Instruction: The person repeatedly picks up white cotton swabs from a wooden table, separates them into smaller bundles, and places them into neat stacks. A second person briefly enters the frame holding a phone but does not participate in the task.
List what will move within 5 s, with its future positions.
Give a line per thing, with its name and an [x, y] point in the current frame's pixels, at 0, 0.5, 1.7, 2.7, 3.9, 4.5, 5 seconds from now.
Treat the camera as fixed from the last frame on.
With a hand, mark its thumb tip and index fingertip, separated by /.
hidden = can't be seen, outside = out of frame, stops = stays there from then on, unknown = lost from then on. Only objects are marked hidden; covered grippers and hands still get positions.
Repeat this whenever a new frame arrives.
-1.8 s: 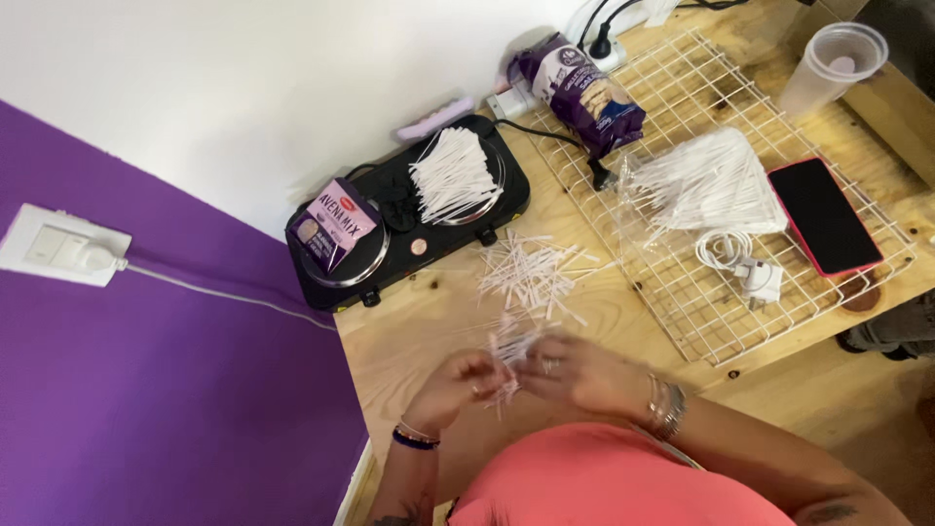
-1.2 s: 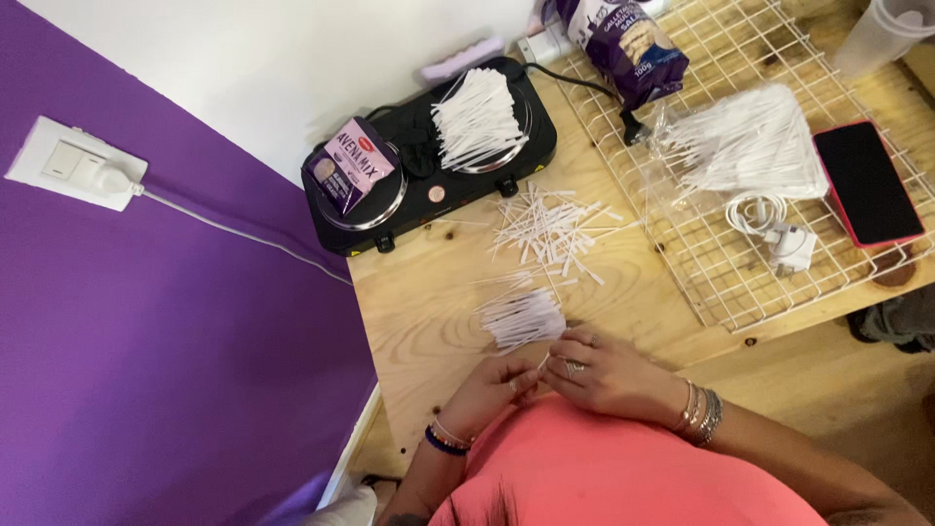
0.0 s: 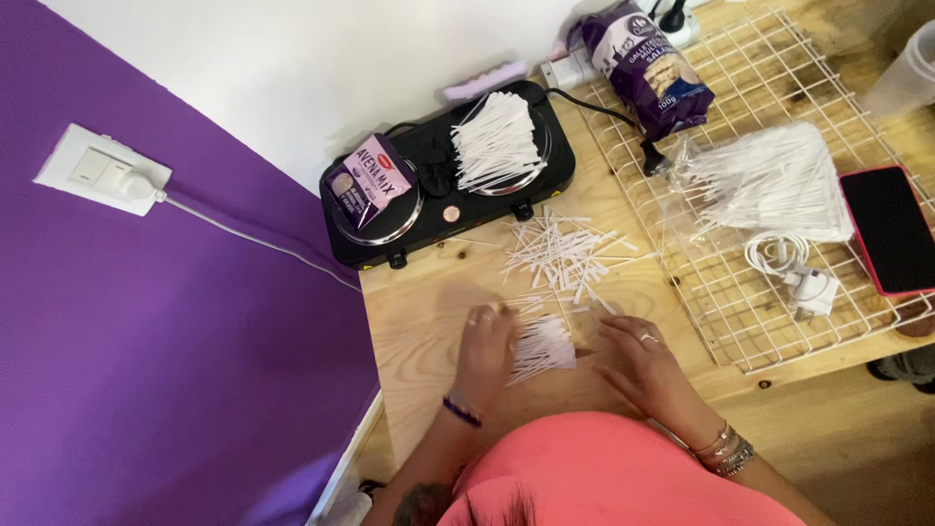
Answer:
left hand: [521, 330]/[518, 321] [514, 326]/[519, 322] [466, 289]/[463, 278] [519, 328]/[523, 320] [505, 324]/[503, 327] [513, 319]/[519, 308] [534, 291]/[542, 280]
right hand: [597, 369]/[598, 330] [561, 373]/[555, 354] [585, 352]/[585, 347] [572, 356]/[566, 330] [604, 315]/[599, 307] [594, 313]/[587, 302] [592, 291]/[593, 282]

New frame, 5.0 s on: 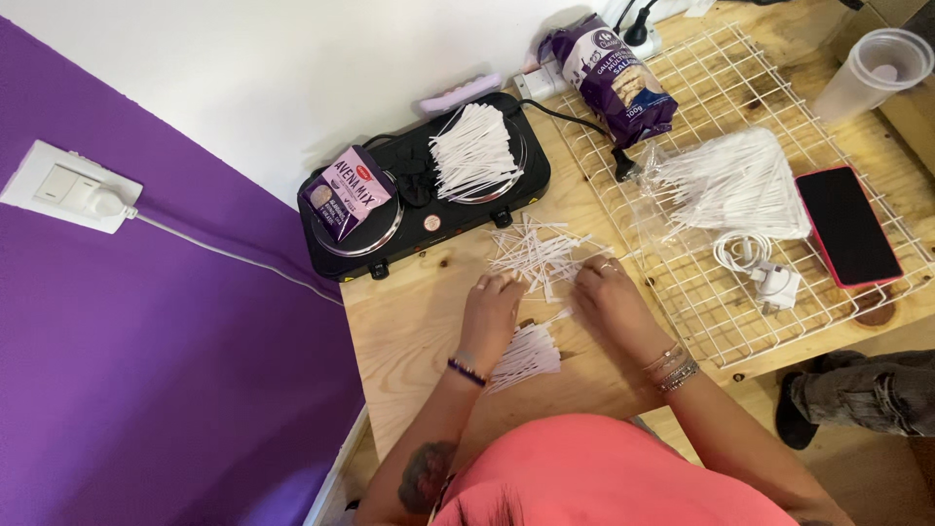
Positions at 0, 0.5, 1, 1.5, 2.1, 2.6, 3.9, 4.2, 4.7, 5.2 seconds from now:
small bundle of white cotton swabs: hidden hidden [530, 262] [552, 278] [551, 291] [523, 285] [558, 375] [541, 351] hidden hidden
left hand: [519, 298]/[527, 286] [552, 266]/[539, 254] [521, 264]/[521, 256] [532, 293]/[537, 286] [530, 306]/[535, 304] [522, 281]/[527, 278] [555, 361]/[554, 377] [524, 349]/[528, 338] [444, 337]/[455, 308] [396, 331]/[413, 334]
right hand: [575, 296]/[576, 287] [576, 293]/[593, 284] [576, 295]/[584, 281] [562, 256]/[581, 213] [578, 276]/[572, 270] [549, 317]/[526, 300] [573, 377]/[556, 364] [530, 369]/[525, 366] [511, 345]/[497, 350] [608, 256]/[607, 248]

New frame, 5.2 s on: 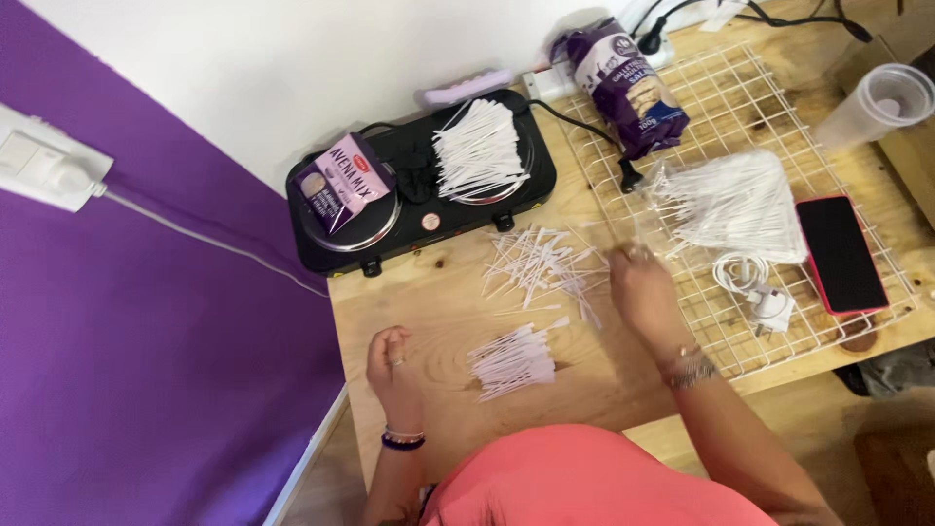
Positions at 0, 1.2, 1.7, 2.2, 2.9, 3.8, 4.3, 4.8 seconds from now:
thick bundle of white cotton swabs: hidden [550, 252] [550, 256] [521, 235] [613, 305] [618, 325] [593, 334] [606, 342]
left hand: [391, 333]/[408, 337] [549, 270]/[526, 237] [532, 257]/[531, 255] [502, 247]/[504, 245] [614, 308]/[616, 301] [647, 322]/[632, 340] [591, 305]/[604, 325] [626, 328]/[629, 351]
right hand: [612, 268]/[610, 260] [587, 289]/[596, 270] [588, 299]/[597, 272] [582, 273]/[583, 250] [628, 286]/[610, 270] [654, 359]/[664, 314] [607, 357]/[592, 381] [594, 362]/[576, 366]

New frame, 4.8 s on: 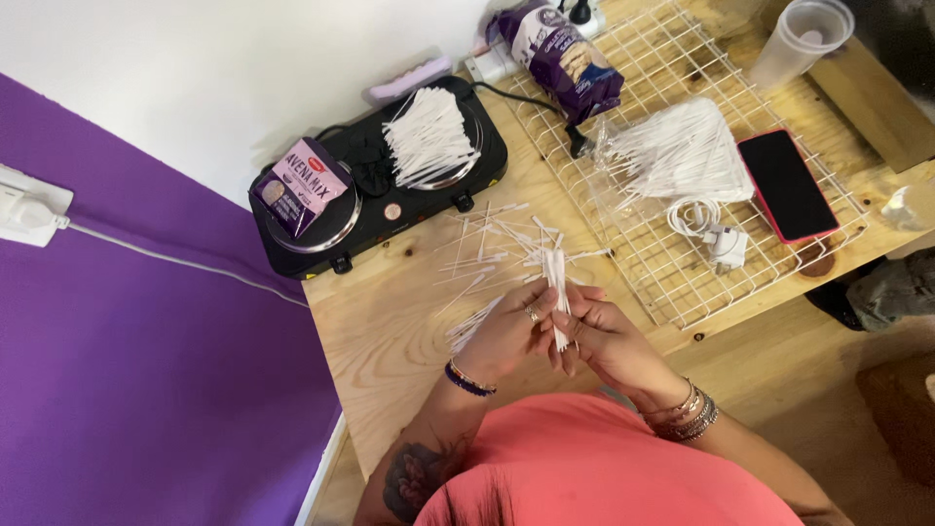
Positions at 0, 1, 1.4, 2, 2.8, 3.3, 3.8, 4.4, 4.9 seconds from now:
aligned stack of white cotton swabs: [470, 327] [470, 327] [470, 327] [470, 327] [470, 327] [470, 327] [491, 320] stops
thick bundle of white cotton swabs: [558, 297] [540, 293] [524, 290] [531, 295] [515, 290] [530, 309] [496, 304] hidden hidden
left hand: [569, 277]/[577, 299] [546, 293]/[559, 271] [524, 280]/[533, 280] [532, 289]/[545, 288] [505, 283]/[515, 275] [539, 322]/[553, 340] [472, 317]/[483, 292] [482, 315]/[488, 299] [483, 317]/[487, 299]
right hand: [553, 319]/[538, 326] [550, 316]/[530, 340] [557, 315]/[546, 332] [563, 312]/[564, 318] [599, 288]/[593, 287] [540, 320]/[540, 317] [548, 323]/[530, 302] [553, 313]/[543, 288] [530, 329]/[513, 307]

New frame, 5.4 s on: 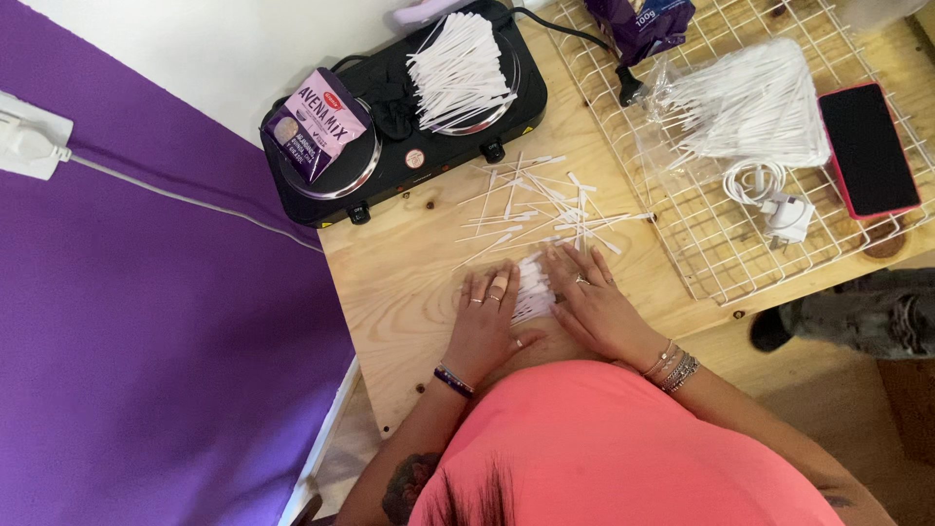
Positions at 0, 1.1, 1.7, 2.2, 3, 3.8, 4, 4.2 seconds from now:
aligned stack of white cotton swabs: [530, 291] [556, 299] stops
left hand: [545, 337]/[517, 267] [476, 267]/[469, 255] [492, 261]/[489, 259] [550, 243]/[548, 238] [563, 228]/[563, 227] [588, 234]/[577, 239] [589, 235]/[584, 240] [589, 235]/[586, 229]
right hand: [549, 311]/[547, 260] [617, 288]/[624, 247] [614, 277]/[621, 252] [617, 278]/[623, 252] [626, 237]/[630, 225] [620, 253]/[625, 252] [605, 255]/[602, 258] [600, 252]/[591, 264]

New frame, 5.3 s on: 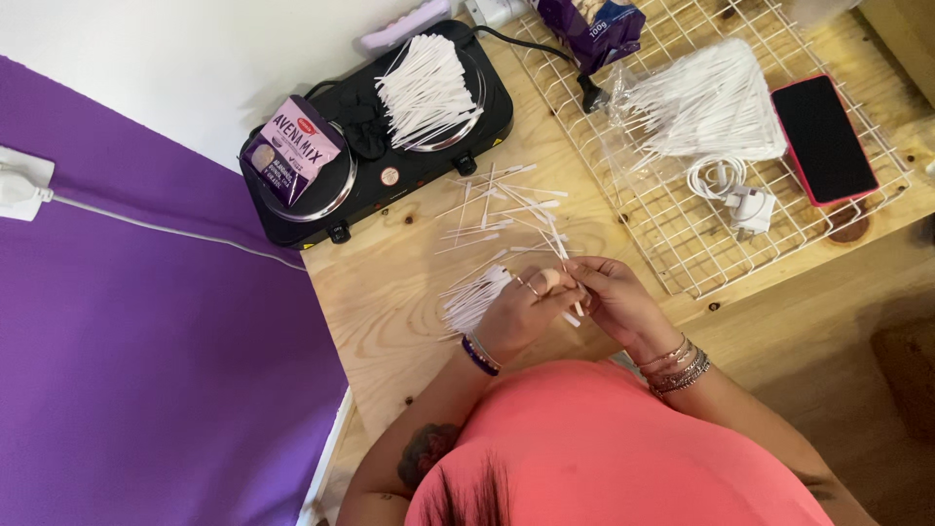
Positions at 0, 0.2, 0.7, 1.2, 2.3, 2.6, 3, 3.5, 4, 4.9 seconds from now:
thin bundle of white cotton swabs: [562, 256] [564, 237] [525, 269] [529, 270] [539, 319] [485, 255] [489, 262] hidden hidden hidden
few white cotton swabs: hidden hidden hidden hidden hidden [542, 248] [537, 220] [549, 241] [523, 270] [503, 279]
left hand: [569, 294]/[582, 295] [512, 308]/[540, 294] [495, 238]/[505, 238] [518, 253]/[517, 249] [560, 299]/[565, 317] [482, 268]/[489, 253] [480, 273]/[482, 251] [486, 287]/[497, 271] [495, 257]/[493, 250] [488, 294]/[494, 288]
right hand: [564, 264]/[558, 272] [575, 259]/[568, 267] [553, 289]/[548, 288] [556, 291]/[550, 288] [547, 331]/[529, 286] [578, 255]/[570, 244] [549, 254]/[550, 247] [570, 253]/[578, 250] [547, 274]/[545, 270] [502, 288]/[504, 280]

